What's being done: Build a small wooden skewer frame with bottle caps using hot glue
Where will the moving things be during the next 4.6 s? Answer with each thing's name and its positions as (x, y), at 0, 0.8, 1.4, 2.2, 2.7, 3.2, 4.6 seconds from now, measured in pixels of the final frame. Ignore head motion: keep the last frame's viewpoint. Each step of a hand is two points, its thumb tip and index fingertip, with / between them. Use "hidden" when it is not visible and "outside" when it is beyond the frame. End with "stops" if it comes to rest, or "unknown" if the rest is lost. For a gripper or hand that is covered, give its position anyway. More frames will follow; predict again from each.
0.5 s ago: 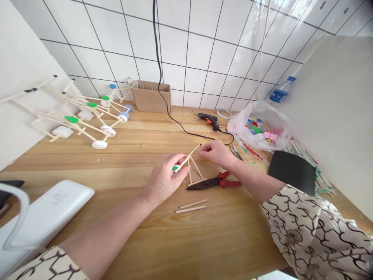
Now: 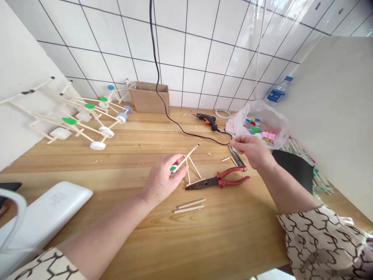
left hand: (186, 166)/(185, 160) (186, 166)/(185, 159) (188, 165)/(184, 158) (181, 156)/(180, 155) (181, 154)/(179, 155) (180, 155)/(179, 154) (183, 158)/(183, 156)
right hand: (227, 142)/(232, 147) (269, 131)/(272, 149) (256, 142)/(260, 147) (259, 141)/(262, 146) (263, 139)/(274, 153) (253, 143)/(259, 153) (228, 185)/(218, 170)

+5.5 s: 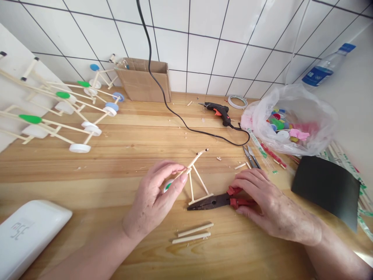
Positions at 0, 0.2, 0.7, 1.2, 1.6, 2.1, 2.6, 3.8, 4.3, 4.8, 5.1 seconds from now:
wooden skewer frame with white bottle cap wheel and green seat: (189, 173) (189, 172) (189, 172) (189, 173) (190, 172) (189, 172) (189, 172) (186, 168) (186, 169) (188, 175) (189, 185)
red-handled pliers: (226, 199) (227, 199) (227, 199) (227, 199) (227, 200) (228, 202) (228, 202) (227, 202) (228, 204) (230, 207) (230, 207)
left hand: (185, 175)/(187, 173) (186, 176)/(187, 172) (186, 181)/(184, 171) (185, 181)/(184, 174) (184, 180)/(183, 174) (185, 180)/(183, 176) (185, 179)/(183, 178) (181, 174)/(180, 175) (182, 173)/(181, 175) (184, 177)/(183, 178) (187, 184)/(185, 183)
right hand: (241, 204)/(230, 191) (241, 204)/(230, 191) (241, 204)/(231, 192) (241, 203)/(231, 193) (242, 204)/(232, 195) (242, 205)/(232, 196) (243, 205)/(230, 196) (243, 205)/(232, 196) (239, 214)/(233, 194) (225, 183)/(220, 174) (195, 175)/(190, 166)

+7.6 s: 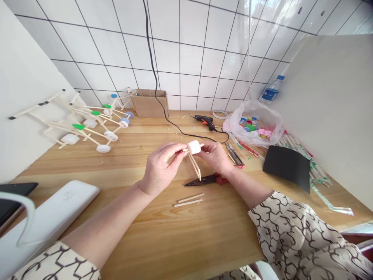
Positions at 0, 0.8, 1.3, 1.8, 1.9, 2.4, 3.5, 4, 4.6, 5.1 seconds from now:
left hand: (185, 152)/(188, 149) (186, 153)/(189, 150) (186, 154)/(188, 147) (185, 154)/(187, 147) (185, 155)/(187, 147) (185, 156)/(186, 147) (181, 157)/(181, 146) (177, 153)/(175, 145) (179, 147)/(177, 143) (174, 144)/(176, 140)
right hand: (192, 152)/(190, 151) (193, 153)/(190, 149) (212, 168)/(212, 171) (207, 184)/(207, 185) (206, 184)/(207, 185) (207, 181)/(209, 187) (206, 183)/(207, 189) (242, 161)/(245, 167) (227, 154)/(224, 153) (225, 152)/(222, 153)

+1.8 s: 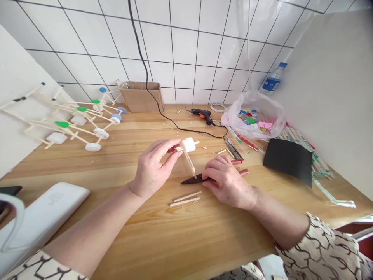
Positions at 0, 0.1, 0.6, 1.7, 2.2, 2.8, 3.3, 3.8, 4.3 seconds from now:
short wooden skewer piece: (222, 152) (222, 152) (222, 152) (222, 152) (222, 152) (222, 153) (221, 150) (196, 171) (198, 171)
left hand: (180, 151)/(181, 143) (180, 152)/(181, 143) (179, 153)/(180, 143) (175, 155)/(174, 143) (170, 150)/(169, 142) (171, 144)/(170, 139) (164, 140)/(168, 136) (188, 170)/(187, 167) (190, 172)/(192, 173)
right hand: (204, 181)/(204, 183) (203, 181)/(204, 183) (204, 178)/(206, 184) (203, 180)/(204, 186) (240, 157)/(244, 163) (225, 149)/(222, 148) (223, 147)/(220, 148) (204, 169)/(204, 171) (202, 174)/(200, 169)

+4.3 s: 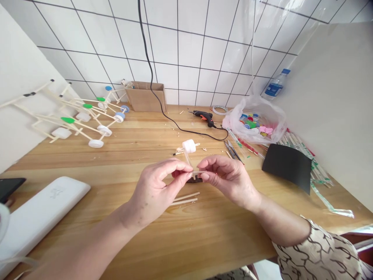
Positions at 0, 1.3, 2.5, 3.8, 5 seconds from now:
right hand: (201, 175)/(199, 171) (199, 169)/(198, 173) (200, 169)/(198, 172) stops

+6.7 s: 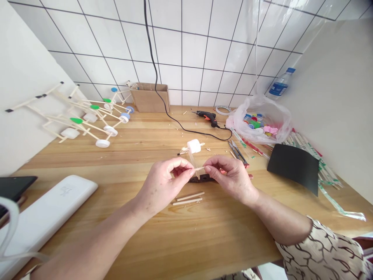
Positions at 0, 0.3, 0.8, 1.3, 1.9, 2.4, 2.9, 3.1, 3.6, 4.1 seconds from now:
short wooden skewer piece: (199, 169) (201, 168) (204, 180) (209, 185) (205, 181) (203, 179) (203, 177) (204, 175) (219, 147) (218, 151)
left hand: (195, 170)/(195, 175) (194, 168)/(194, 174) (198, 178)/(196, 188) (202, 187)/(202, 194) (196, 186)/(203, 192) (194, 186)/(200, 194) (197, 186)/(198, 195) (197, 186)/(197, 195) (183, 164)/(183, 170) (183, 165)/(184, 171)
right hand: (205, 167)/(205, 172) (207, 165)/(207, 173) (206, 182)/(208, 187) (206, 190)/(208, 197) (206, 188)/(209, 198) (207, 190)/(207, 199) (209, 188)/(208, 195) (210, 186)/(209, 192) (225, 153)/(223, 158) (248, 144)/(247, 147)

